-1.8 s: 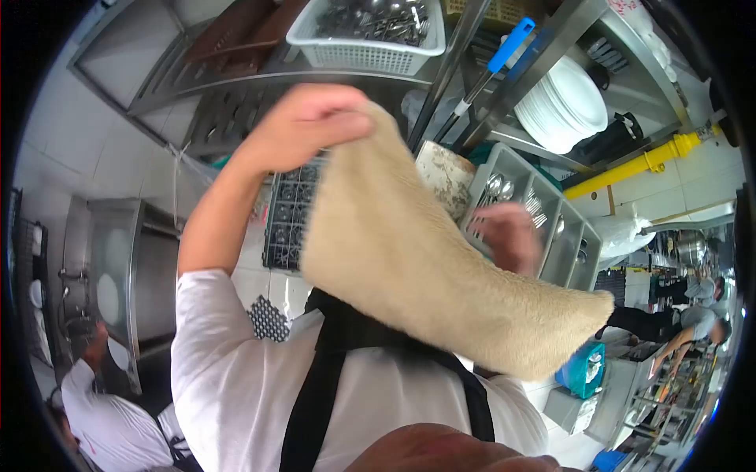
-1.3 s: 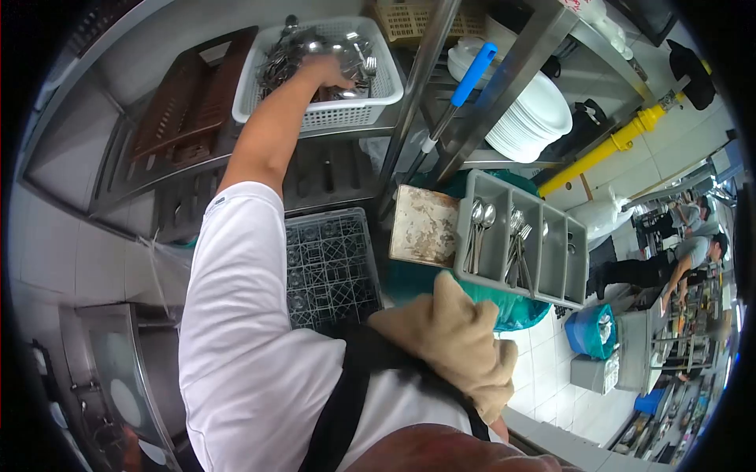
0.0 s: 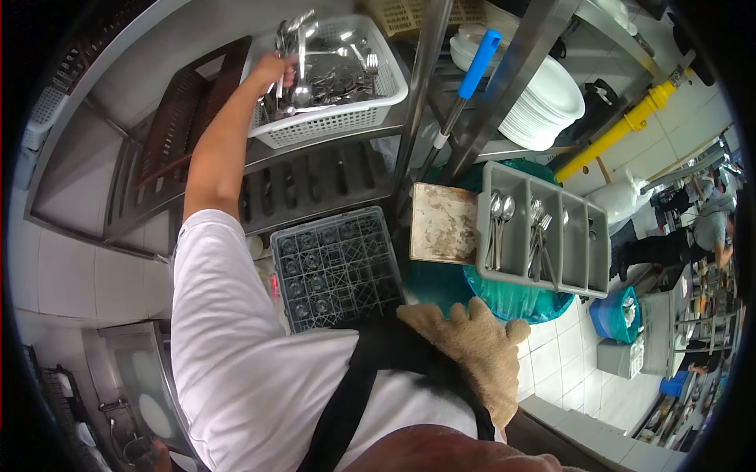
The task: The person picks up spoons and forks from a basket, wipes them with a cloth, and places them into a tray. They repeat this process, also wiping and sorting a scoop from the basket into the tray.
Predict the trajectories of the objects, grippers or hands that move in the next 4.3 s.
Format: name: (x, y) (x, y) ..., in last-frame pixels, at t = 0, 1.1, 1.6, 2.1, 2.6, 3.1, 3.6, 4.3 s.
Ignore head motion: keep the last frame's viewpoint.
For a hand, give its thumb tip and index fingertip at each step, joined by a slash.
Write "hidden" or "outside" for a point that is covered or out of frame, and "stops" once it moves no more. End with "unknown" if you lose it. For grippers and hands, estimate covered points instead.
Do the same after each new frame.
beige cloth: (478, 348) (488, 314) (527, 328) (558, 322) (537, 369) (536, 351) (527, 354) (511, 365)
bunch of steel spoons: (293, 59) (350, 216) (473, 336) (517, 334) (481, 323) (484, 329) (493, 328) (470, 330)
left hand: (297, 54)/(294, 61) (369, 237)/(375, 248) (490, 356)/(490, 364) (525, 360)/(520, 365) (489, 348)/(488, 350) (494, 343)/(494, 349) (497, 347)/(495, 355) (484, 338)/(482, 350)
right hand: (442, 330)/(434, 318) (450, 320)/(448, 313) (505, 325)/(509, 319) (547, 294)/(551, 292) (511, 380)/(515, 378) (515, 350)/(518, 349) (503, 343)/(508, 345) (480, 360)/(486, 363)

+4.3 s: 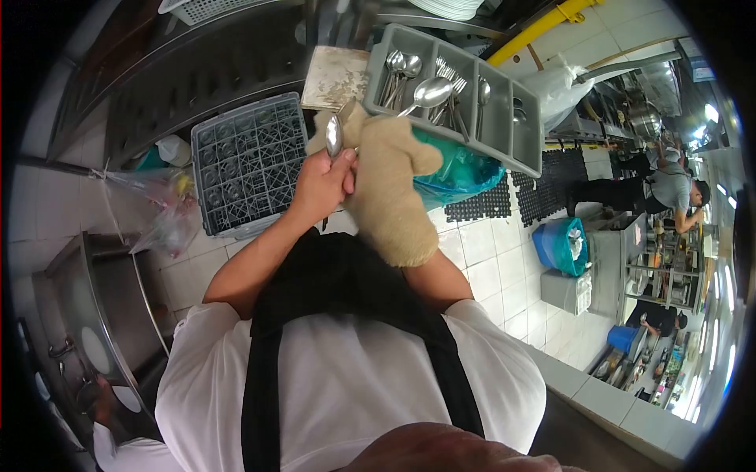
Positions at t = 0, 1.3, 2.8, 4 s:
beige cloth: (387, 183) (406, 186) (420, 169) (423, 134)
bunch of steel spoons: (334, 139) (359, 157) (379, 159) (399, 74)
left hand: (352, 150)/(354, 172) (371, 174)/(377, 189) (380, 180)/(384, 198) (292, 17)/(285, 10)
right hand: (344, 171)/(350, 173) (370, 167)/(373, 150) (373, 175)/(379, 149) (396, 133)/(391, 113)

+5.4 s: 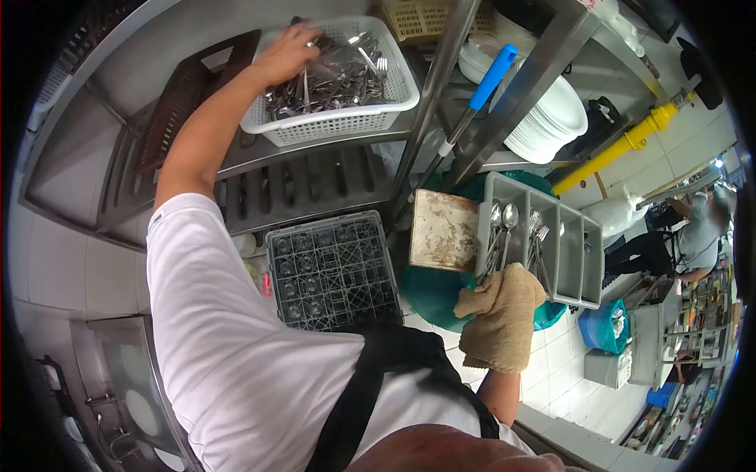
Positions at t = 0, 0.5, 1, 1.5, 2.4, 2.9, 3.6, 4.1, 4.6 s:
bunch of mixed spoons and forks: hidden hidden hidden hidden (351, 72) (341, 66) (349, 89) (336, 91) (276, 33)
left hand: (302, 58)/(308, 54) (313, 74)/(305, 83) (299, 37)/(312, 43) (307, 93)/(294, 95) (346, 92)/(351, 80) (333, 81)/(321, 74) (331, 111)/(330, 103) (332, 110)/(326, 103) (296, 24)/(294, 32)
right hand: (500, 300)/(499, 284) (499, 296)/(497, 283) (503, 298)/(500, 286) (504, 300)/(501, 290) (500, 300)/(496, 294) (499, 302)/(495, 298) (497, 302)/(490, 301) (507, 309)/(499, 311) (510, 311)/(497, 313)

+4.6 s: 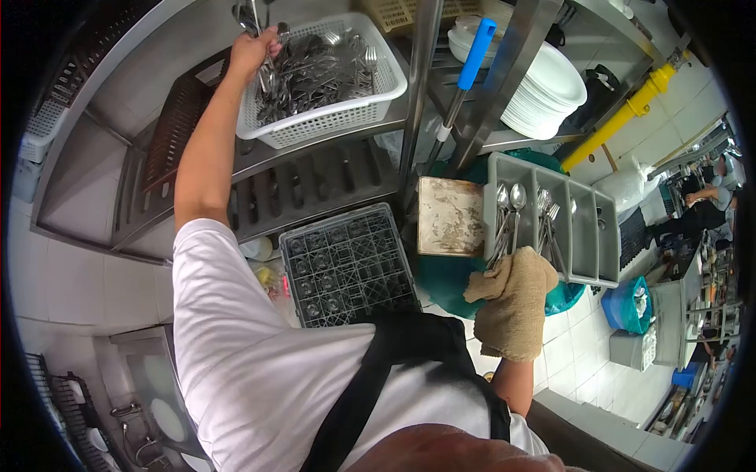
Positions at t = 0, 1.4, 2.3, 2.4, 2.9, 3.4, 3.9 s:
beige cloth: (514, 300) (536, 339) (544, 342) (529, 353) (511, 381) (534, 387) (561, 366)
bunch of mixed spoons and forks: (257, 41) (451, 335) (469, 374) (464, 373) (452, 367) (474, 362) (510, 354)
left hand: (275, 30)/(276, 38) (443, 305)/(450, 310) (489, 368)/(487, 371) (487, 369)/(484, 372) (476, 372)/(474, 371) (492, 365)/(489, 365) (525, 356)/(519, 354)
right hand: (514, 294)/(499, 297) (519, 339)/(515, 337) (525, 334)/(526, 323) (510, 348)/(510, 337) (486, 373)/(488, 360) (527, 374)/(531, 363) (548, 358)/(553, 353)

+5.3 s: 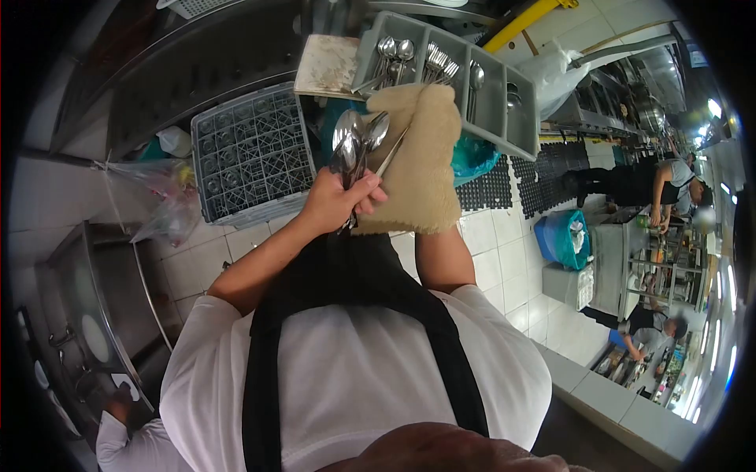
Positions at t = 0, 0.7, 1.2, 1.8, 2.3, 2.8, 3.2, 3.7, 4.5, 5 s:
beige cloth: (413, 159) (421, 170) (426, 182) (422, 165) (423, 153) (379, 179) (368, 197) (391, 219) (387, 184) (372, 183)
bunch of mixed spoons and forks: (352, 159) (348, 158) (354, 167) (353, 158) (353, 165) (325, 159) (288, 136) (241, 137) (280, 160) (299, 153)
left hand: (374, 175)/(373, 182) (374, 166)/(374, 177) (381, 166)/(385, 179) (380, 174)/(378, 182) (375, 186)/(372, 194) (350, 155)/(353, 163) (300, 112)/(310, 110) (255, 113)/(264, 118) (302, 167)/(303, 167) (329, 157)/(333, 159)
right hand: (393, 117)/(400, 119) (390, 145)/(405, 139) (393, 158)/(409, 153) (387, 133)/(401, 131) (397, 109)/(409, 107) (342, 164)/(342, 156) (341, 167)/(342, 158) (363, 206)/(362, 201) (375, 174)/(380, 168) (339, 175)/(346, 170)

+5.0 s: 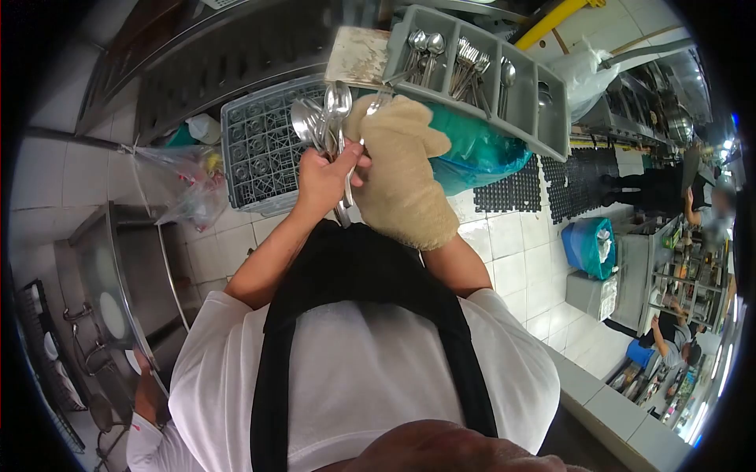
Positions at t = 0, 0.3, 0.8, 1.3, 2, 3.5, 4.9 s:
beige cloth: (399, 171) (406, 147) (388, 175) (396, 159) (456, 154) (404, 158) (397, 189)
bunch of mixed spoons and forks: (327, 139) (325, 145) (326, 144) (330, 139) (342, 156) (337, 152) (316, 162)
left hand: (357, 144)/(361, 147) (354, 156)/(355, 168) (348, 158)/(350, 164) (358, 149)/(364, 158) (366, 159)/(373, 159) (364, 163)/(365, 169) (321, 136)/(339, 129)
right hand: (367, 162)/(374, 157) (375, 136)/(381, 132) (355, 143)/(356, 137) (363, 130)/(364, 129) (424, 118)/(425, 112) (378, 118)/(382, 109) (360, 157)/(368, 155)

